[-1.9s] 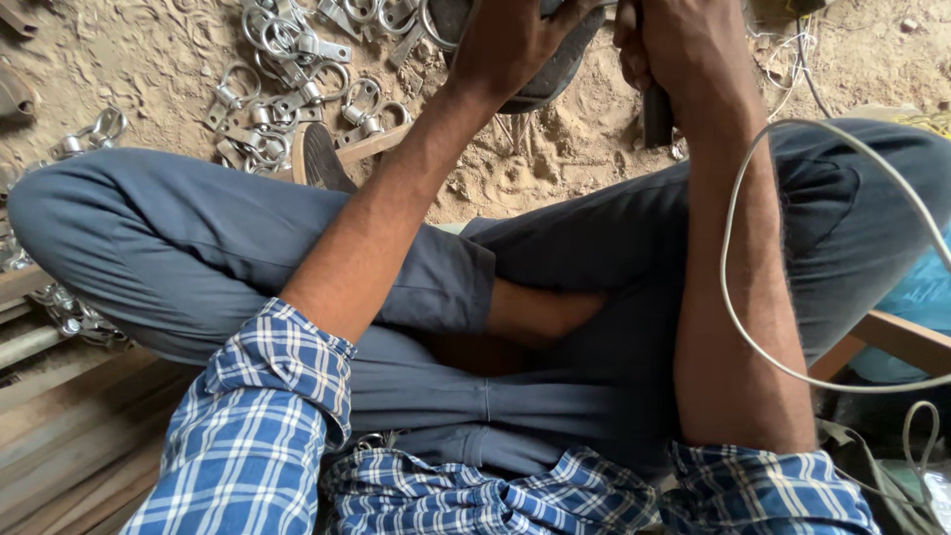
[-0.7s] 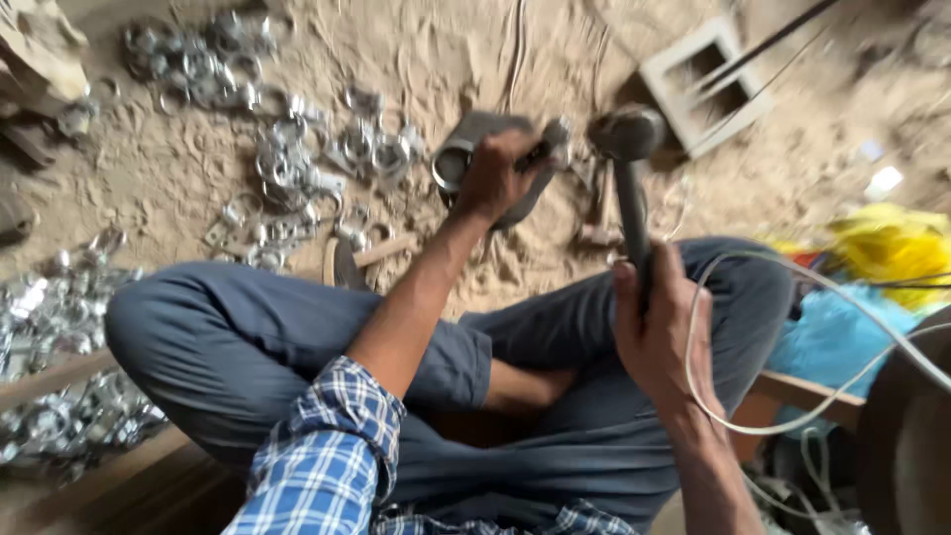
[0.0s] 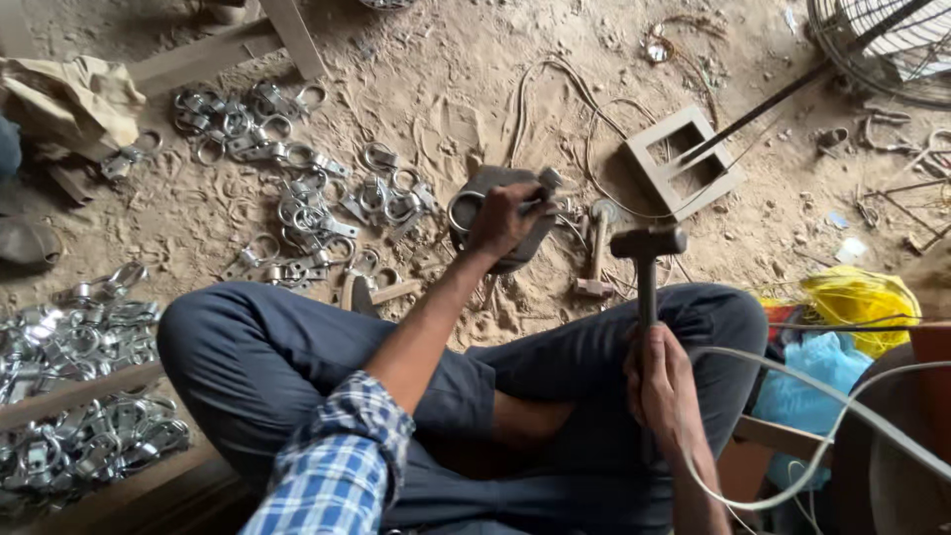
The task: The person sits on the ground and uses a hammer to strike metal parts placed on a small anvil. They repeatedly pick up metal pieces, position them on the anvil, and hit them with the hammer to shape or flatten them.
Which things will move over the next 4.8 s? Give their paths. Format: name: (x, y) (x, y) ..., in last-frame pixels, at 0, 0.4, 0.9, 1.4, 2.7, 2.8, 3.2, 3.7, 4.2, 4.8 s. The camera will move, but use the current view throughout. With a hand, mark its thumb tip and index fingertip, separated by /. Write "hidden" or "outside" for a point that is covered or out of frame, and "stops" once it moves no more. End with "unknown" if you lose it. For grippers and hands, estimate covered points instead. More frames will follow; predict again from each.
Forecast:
black steel-handled hammer: (646, 297) (634, 287) (635, 278) (637, 280) (615, 279) (611, 268) (604, 230) (630, 287) (629, 284) (628, 279)
short steel punch: (541, 190) (479, 124) (515, 193) (536, 185) (551, 188) (552, 190) (552, 200) (497, 126) (548, 134) (518, 107)
left hand: (553, 203)/(545, 199) (501, 149)/(502, 143) (544, 202)/(540, 190) (560, 200)/(553, 189) (561, 202)/(550, 198) (561, 205)/(550, 199) (565, 210)/(552, 198) (513, 142)/(517, 146) (538, 147)/(531, 160) (514, 131)/(519, 150)
right hand: (649, 328)/(631, 345) (627, 315)/(620, 336) (630, 310)/(623, 330) (632, 310)/(629, 328) (612, 317)/(621, 315) (612, 307)/(624, 306) (613, 267)/(634, 251) (635, 303)/(610, 320) (634, 303)/(609, 316) (635, 295)/(609, 311)

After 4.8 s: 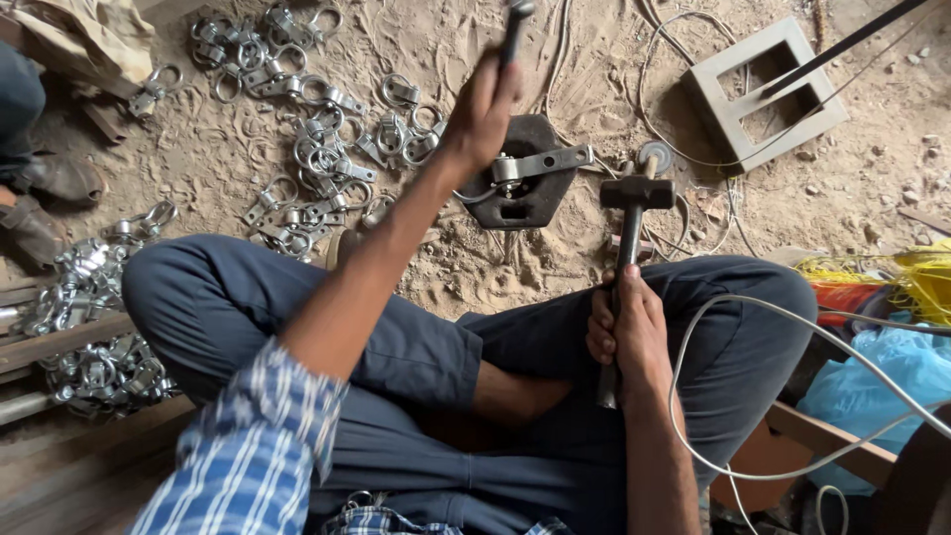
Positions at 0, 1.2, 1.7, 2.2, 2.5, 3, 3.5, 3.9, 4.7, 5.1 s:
black steel-handled hammer: (627, 250) (631, 241) (634, 241) (631, 237) (629, 236) (623, 244) (603, 251) (733, 197) (665, 329) (665, 294)
short steel punch: (511, 36) (472, 109) (525, 143) (524, 148) (529, 147) (538, 152) (544, 161) (543, 183) (488, 138) (517, 158)
left hand: (504, 67)/(515, 90) (467, 135)/(475, 152) (548, 166)/(545, 155) (551, 168)/(549, 157) (555, 167)/(550, 160) (564, 172)/(558, 163) (560, 176)/(550, 166) (556, 193)/(552, 180) (515, 153)/(521, 149) (547, 173)/(548, 165)
right hand: (632, 269)/(601, 285) (637, 266)/(606, 282) (637, 265)/(603, 277) (632, 262)/(597, 275) (631, 261)/(596, 275) (625, 269)/(593, 285) (598, 282)/(580, 310) (644, 285)/(644, 283) (672, 357)/(628, 360) (672, 333)/(629, 343)

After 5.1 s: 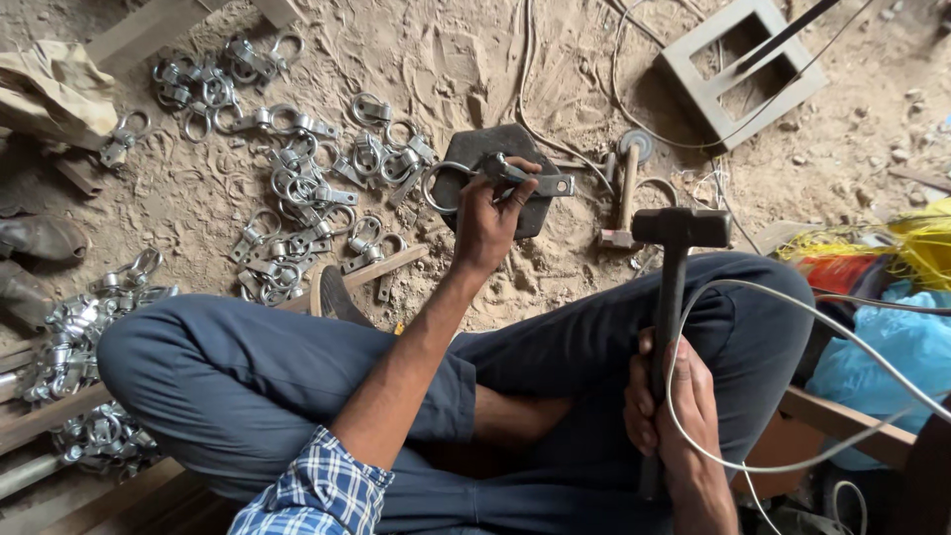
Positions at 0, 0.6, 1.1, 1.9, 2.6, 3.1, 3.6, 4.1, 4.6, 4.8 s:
black steel-handled hammer: (670, 297) (674, 296) (670, 292) (666, 296) (888, 217) (639, 280) (653, 211) (588, 203) (600, 193) (609, 175)
short steel punch: (502, 169) (506, 165) (521, 173) (534, 171) (547, 183) (530, 192) (511, 79) (502, 79) (483, 149) (503, 158)
left hand: (535, 182)/(535, 173) (535, 179)/(538, 172) (547, 183)/(546, 175) (555, 182)/(550, 171) (559, 190)/(548, 189) (546, 191)/(537, 181) (506, 89)/(517, 84) (501, 96)/(512, 115) (505, 158)/(511, 143) (523, 171)/(527, 156)
right hand: (681, 338)/(638, 349) (689, 336)/(642, 349) (686, 333)/(639, 347) (672, 336)/(631, 352) (668, 327)/(710, 299) (636, 321)/(612, 342) (662, 231)/(626, 236) (592, 221)/(582, 243) (593, 207)/(579, 228) (590, 181)/(585, 203)

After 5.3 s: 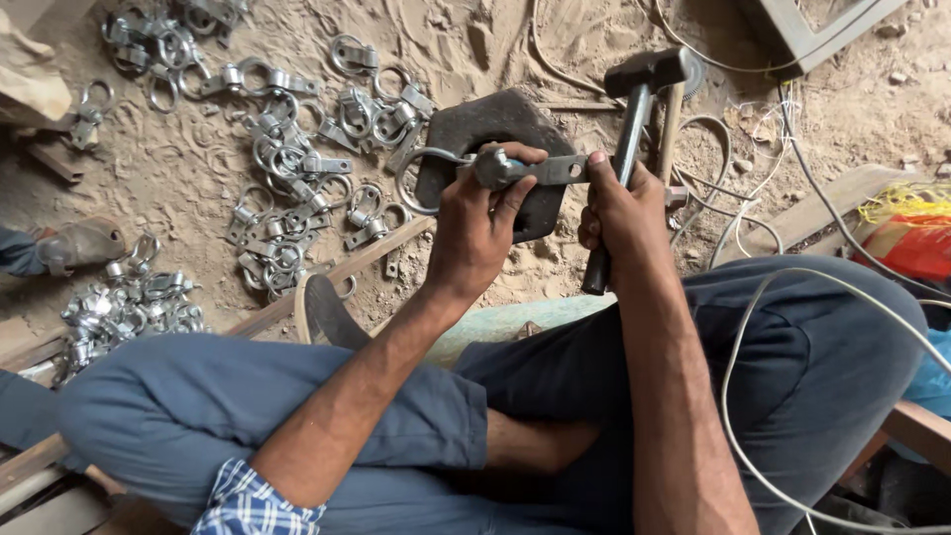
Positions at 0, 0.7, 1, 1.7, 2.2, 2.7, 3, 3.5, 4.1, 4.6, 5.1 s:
black steel-handled hammer: (632, 137) (625, 136) (629, 130) (631, 136) (630, 136) (633, 140) (637, 139) (652, 264) (605, 302) (581, 285) (592, 300)
short steel punch: (501, 169) (500, 173) (511, 172) (503, 173) (508, 172) (532, 177) (535, 169) (543, 182) (553, 176) (554, 176) (560, 190)
metal strap clamp with ring: (513, 171) (505, 174) (508, 176) (494, 176) (489, 178) (484, 177) (485, 165) (495, 170) stops
left hand: (533, 176)/(534, 157) (540, 180)/(533, 159) (557, 177)/(549, 155) (555, 177)/(547, 153) (557, 179)/(552, 155) (569, 183)/(564, 162) (566, 183)/(563, 161) (553, 194)/(546, 162) (559, 192)/(550, 177) (562, 194)/(553, 173) (564, 208)/(558, 175)
right hand: (596, 154)/(592, 182) (594, 152)/(590, 183) (596, 153)/(589, 179) (598, 150)/(589, 178) (597, 152)/(589, 176) (596, 155)/(592, 182) (613, 153)/(600, 185) (635, 328)/(625, 332) (592, 364)/(593, 362) (575, 353)/(585, 345) (596, 370)/(594, 363)

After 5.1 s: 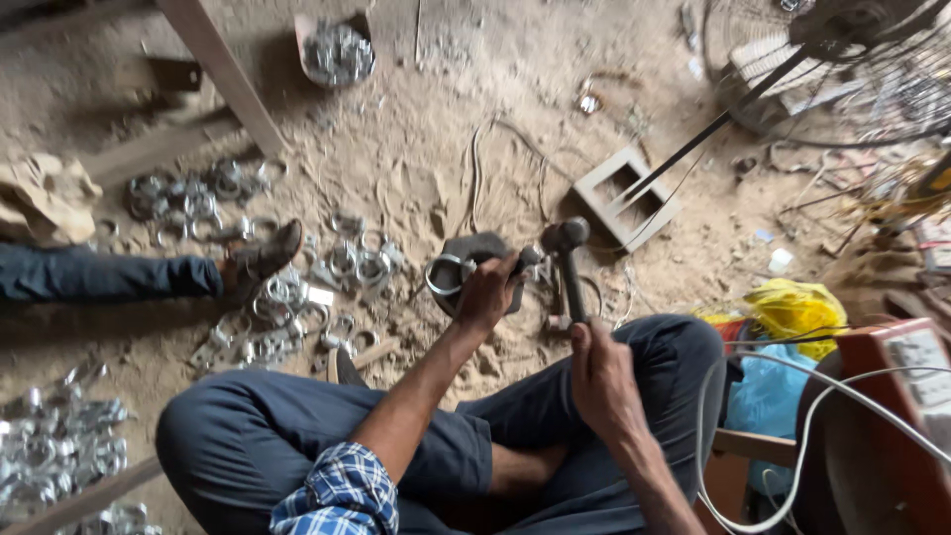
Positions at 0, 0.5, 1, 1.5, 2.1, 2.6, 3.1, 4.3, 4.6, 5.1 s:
black steel-handled hammer: (572, 287) (565, 302) (639, 359) (629, 337) (627, 332) (616, 329) (834, 280) (603, 309) stops
short steel punch: (523, 262) (521, 266) (482, 231) (493, 240) (491, 244) (506, 248) (522, 257) (489, 240) (489, 241) (500, 244)
left hand: (527, 273)/(521, 253) (521, 275)/(517, 255) (503, 246)/(500, 237) (516, 251)/(514, 238) (515, 252)/(512, 241) (523, 256)/(514, 244) (521, 266)/(519, 252) (513, 252)/(509, 242) (515, 254)/(510, 243) (520, 255)/(515, 239)
right hand: (582, 324)/(575, 333) (579, 349)/(575, 353) (650, 388)/(620, 409) (643, 362)/(614, 386) (643, 357)/(612, 383) (623, 359)/(609, 379) (693, 316)/(685, 325) (613, 339)/(599, 367) (611, 339)/(598, 366) (605, 344)/(599, 368)

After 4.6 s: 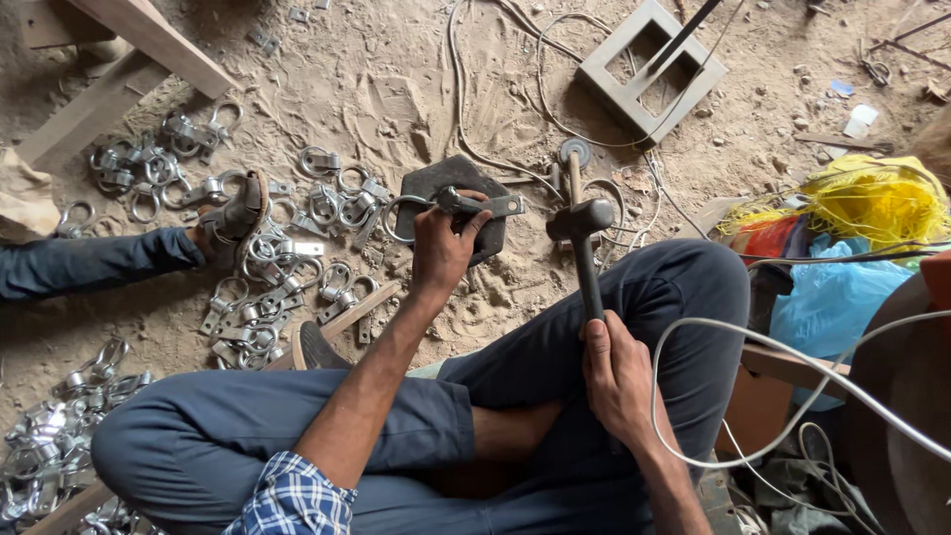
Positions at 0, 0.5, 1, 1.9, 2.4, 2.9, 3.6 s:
black steel-handled hammer: (588, 279) (584, 283) (566, 287) (579, 281) (636, 285) (623, 271) (585, 273)
short steel punch: (456, 202) (468, 205) (481, 207) (497, 220) (460, 189) (466, 194) (505, 193)
left hand: (488, 214)/(481, 200) (495, 214)/(484, 197) (499, 215)/(490, 200) (503, 225)/(498, 209) (487, 199)/(481, 187) (495, 202)/(488, 188) (511, 205)/(499, 184)
right hand: (596, 317)/(587, 343) (590, 322)/(588, 346) (573, 338)/(582, 335) (595, 337)/(602, 351) (642, 324)/(617, 350) (630, 308)/(611, 340) (588, 316)/(597, 330)

